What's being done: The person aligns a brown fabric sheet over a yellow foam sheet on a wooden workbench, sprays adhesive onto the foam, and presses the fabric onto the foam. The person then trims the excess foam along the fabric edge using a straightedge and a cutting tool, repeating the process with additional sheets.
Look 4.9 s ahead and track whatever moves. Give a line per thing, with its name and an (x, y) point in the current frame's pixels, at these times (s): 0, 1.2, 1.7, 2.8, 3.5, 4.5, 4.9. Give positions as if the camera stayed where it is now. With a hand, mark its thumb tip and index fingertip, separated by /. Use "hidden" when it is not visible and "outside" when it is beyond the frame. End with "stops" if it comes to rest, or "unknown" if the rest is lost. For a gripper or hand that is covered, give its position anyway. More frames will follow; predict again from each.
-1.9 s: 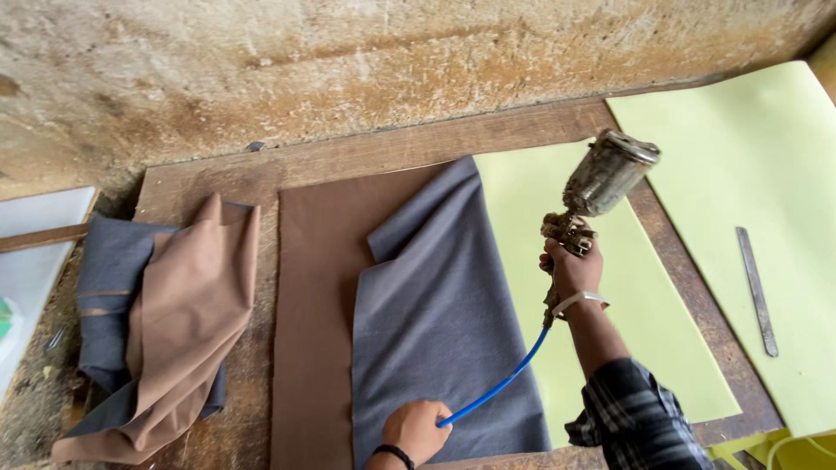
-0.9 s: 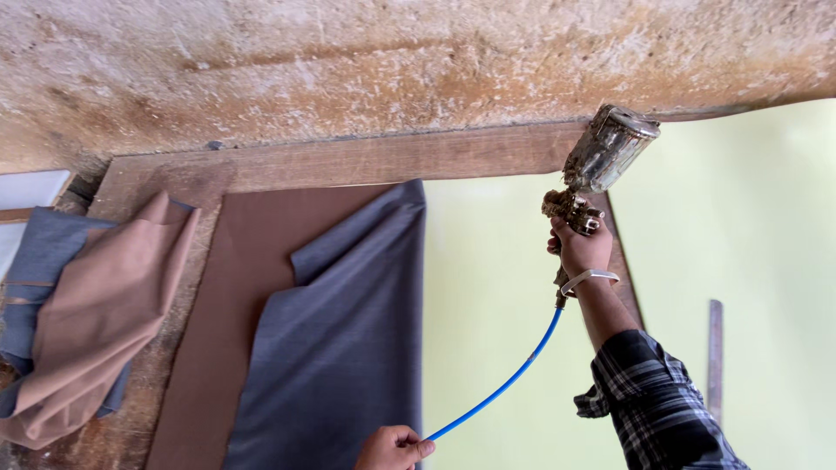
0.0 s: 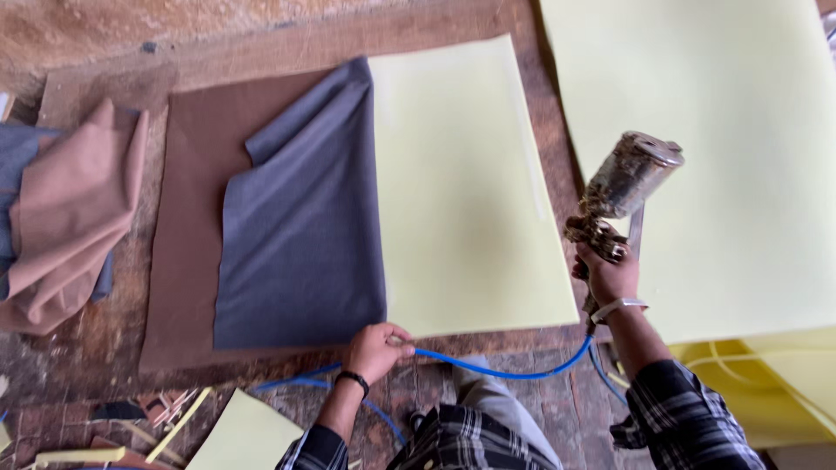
metal spray gun: (614, 209) (534, 121) (523, 239) (607, 251) (546, 195) (559, 244) (528, 182)
blue air hose: (503, 375) (437, 336) (469, 393) (484, 405) (470, 385) (428, 433) (406, 369)
left hand: (413, 349)/(408, 339) (361, 348)/(352, 340) (398, 346)/(392, 336) (415, 353)/(411, 341) (393, 354)/(386, 341) (355, 391)/(350, 373) (331, 361)/(326, 344)
right hand: (582, 244)/(586, 240) (499, 170)/(511, 158) (515, 285)/(524, 271) (576, 295)/(591, 273) (525, 250)/(539, 221) (521, 287)/(558, 255) (491, 228)/(519, 197)

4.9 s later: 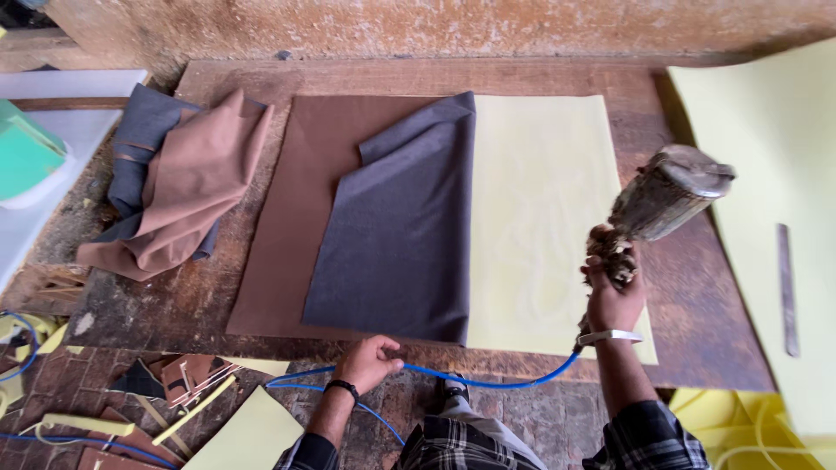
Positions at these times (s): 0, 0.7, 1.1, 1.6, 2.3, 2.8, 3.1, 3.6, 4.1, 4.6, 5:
metal spray gun: (640, 222) (246, 194) (84, 205) (74, 213) (51, 228) (51, 228) hidden hidden hidden hidden hidden
blue air hose: (483, 384) (141, 340) outside outside outside hidden hidden hidden hidden hidden hidden
brown fabric sheet with grey backing: (366, 219) (366, 219) (366, 219) (366, 219) (380, 227) (346, 221) (371, 232) (413, 243) (442, 241) (438, 246) (434, 244)
left hand: (400, 365)/(394, 348) (235, 265)/(236, 256) (79, 264)/(85, 251) (74, 260)/(86, 253) (230, 260)/(234, 245) (361, 322)/(362, 287) (416, 325)/(423, 289) (511, 316)/(510, 281) (625, 342)/(633, 305) (610, 397)/(623, 362) (449, 235)/(415, 215)
right hand: (594, 260)/(624, 236) (216, 259)/(246, 200) (158, 285)/(160, 272) (188, 273)/(196, 266) (321, 332)/(356, 298) (386, 328)/(384, 319) (527, 352)/(536, 331) (671, 392)/(675, 391) (640, 389)/(642, 394) (633, 383)/(657, 385) (586, 350)/(595, 331)

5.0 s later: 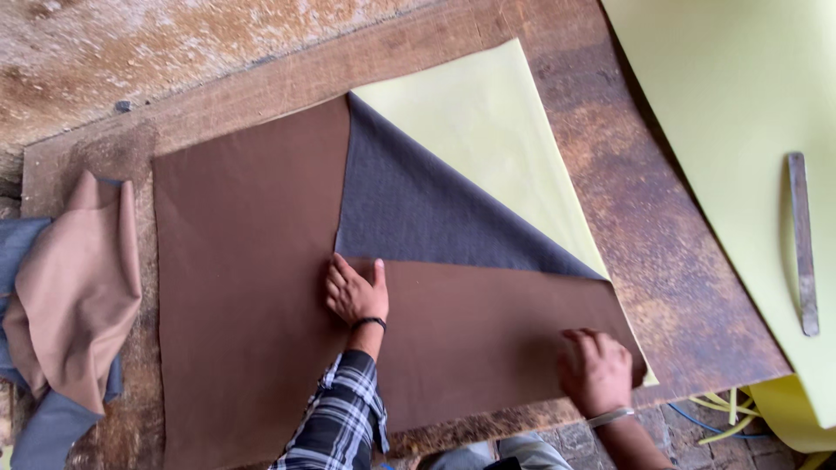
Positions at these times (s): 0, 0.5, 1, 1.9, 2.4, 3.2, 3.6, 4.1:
brown fabric sheet with grey backing: (366, 281) (365, 268) (372, 226) (358, 174) (377, 204) stops
left hand: (381, 261)/(335, 251) (396, 193)/(393, 181) (453, 99)/(451, 92) (488, 84)/(464, 77) (440, 111)/(423, 83) (363, 120)/(337, 99) (363, 121)/(336, 99) (482, 235)/(464, 199)
right hand: (564, 355)/(570, 332) (442, 323)/(448, 279) (472, 232)/(486, 194) (438, 147)/(446, 104) (474, 83)/(503, 45) (471, 89)/(505, 47) (500, 184)/(535, 149) (551, 366)/(592, 331)

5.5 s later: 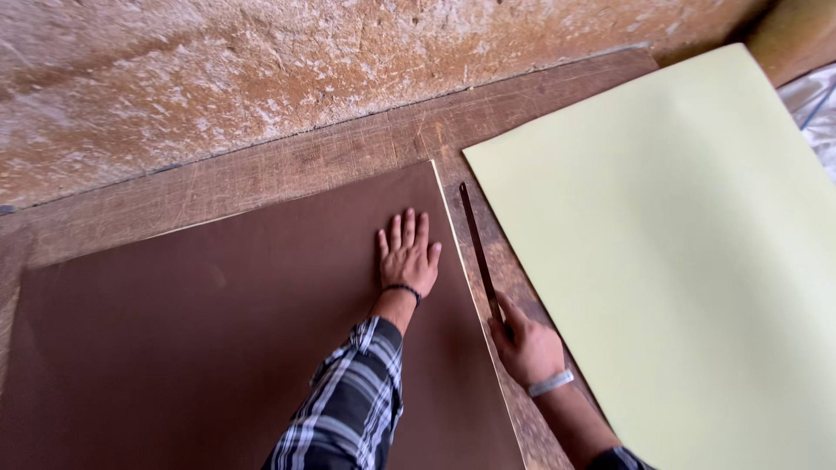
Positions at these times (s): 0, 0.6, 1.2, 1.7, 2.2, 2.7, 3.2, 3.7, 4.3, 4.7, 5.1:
steel ruler blade: (481, 258) (444, 196) (463, 265) (488, 347) (600, 458) outside (662, 438) outside outside outside outside
thin yellow foam strip: hidden hidden (446, 200) (446, 200) (446, 200) (480, 268) (475, 324) (381, 450) outside hidden hidden
left hand: (437, 242)/(423, 212) (438, 199)/(429, 170) (440, 198)/(430, 169) (476, 337)/(463, 297) (517, 466)/(501, 411) (529, 373)/(520, 339) (508, 425)/(502, 423) outside outside outside outside
right hand: (492, 320)/(499, 291) (464, 248)/(464, 224) (488, 333)/(487, 303) (515, 423)/(513, 387) outside outside outside/(663, 468) outside outside outside outside

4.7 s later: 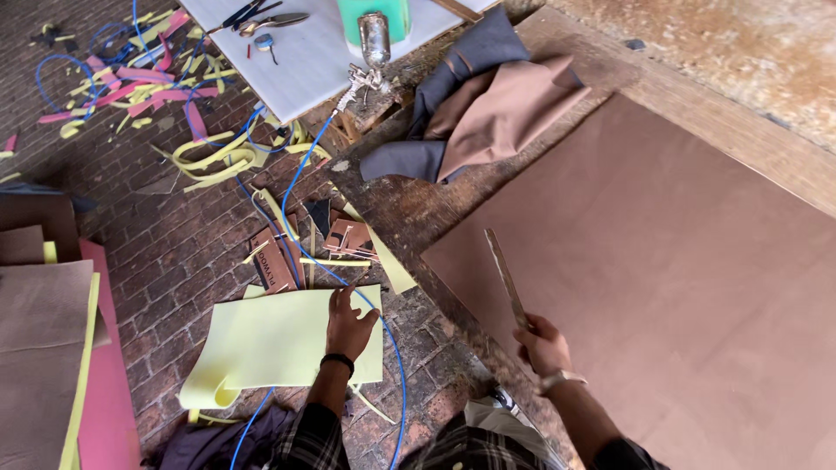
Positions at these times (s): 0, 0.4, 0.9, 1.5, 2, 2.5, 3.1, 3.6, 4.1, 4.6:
brown fabric sheet with grey backing: (660, 287) (660, 287) (687, 350) (654, 380) outside outside outside outside outside outside
steel ruler blade: (507, 281) (467, 213) stops
left hand: (377, 309)/(350, 283) (389, 269)/(384, 255) (478, 272)/(471, 262) (478, 336)/(508, 329) outside outside outside outside outside outside
right hand: (514, 329)/(519, 314) (434, 252)/(428, 258) (555, 419)/(557, 423) outside outside outside outside unknown

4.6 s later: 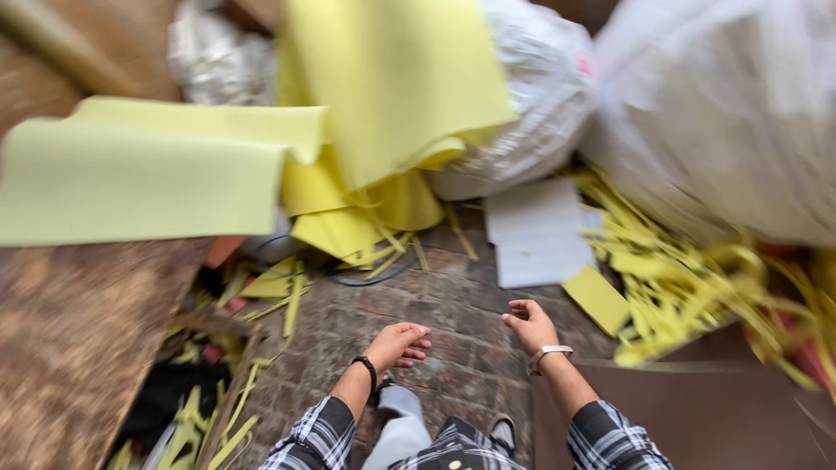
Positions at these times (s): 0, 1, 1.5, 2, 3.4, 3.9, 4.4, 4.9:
large yellow foam sheet: (150, 170) (90, 129) (75, 106) outside outside outside outside outside
left hand: (421, 328)/(428, 333) (197, 225)/(203, 237) (132, 201)/(116, 205) outside outside outside outside outside
right hand: (501, 313)/(509, 300) (266, 175)/(284, 162) (266, 146)/(273, 160) (232, 180)/(234, 166) (130, 353)/(128, 342) (131, 359)/(131, 347) (120, 369)/(123, 359) (127, 374)/(130, 364)

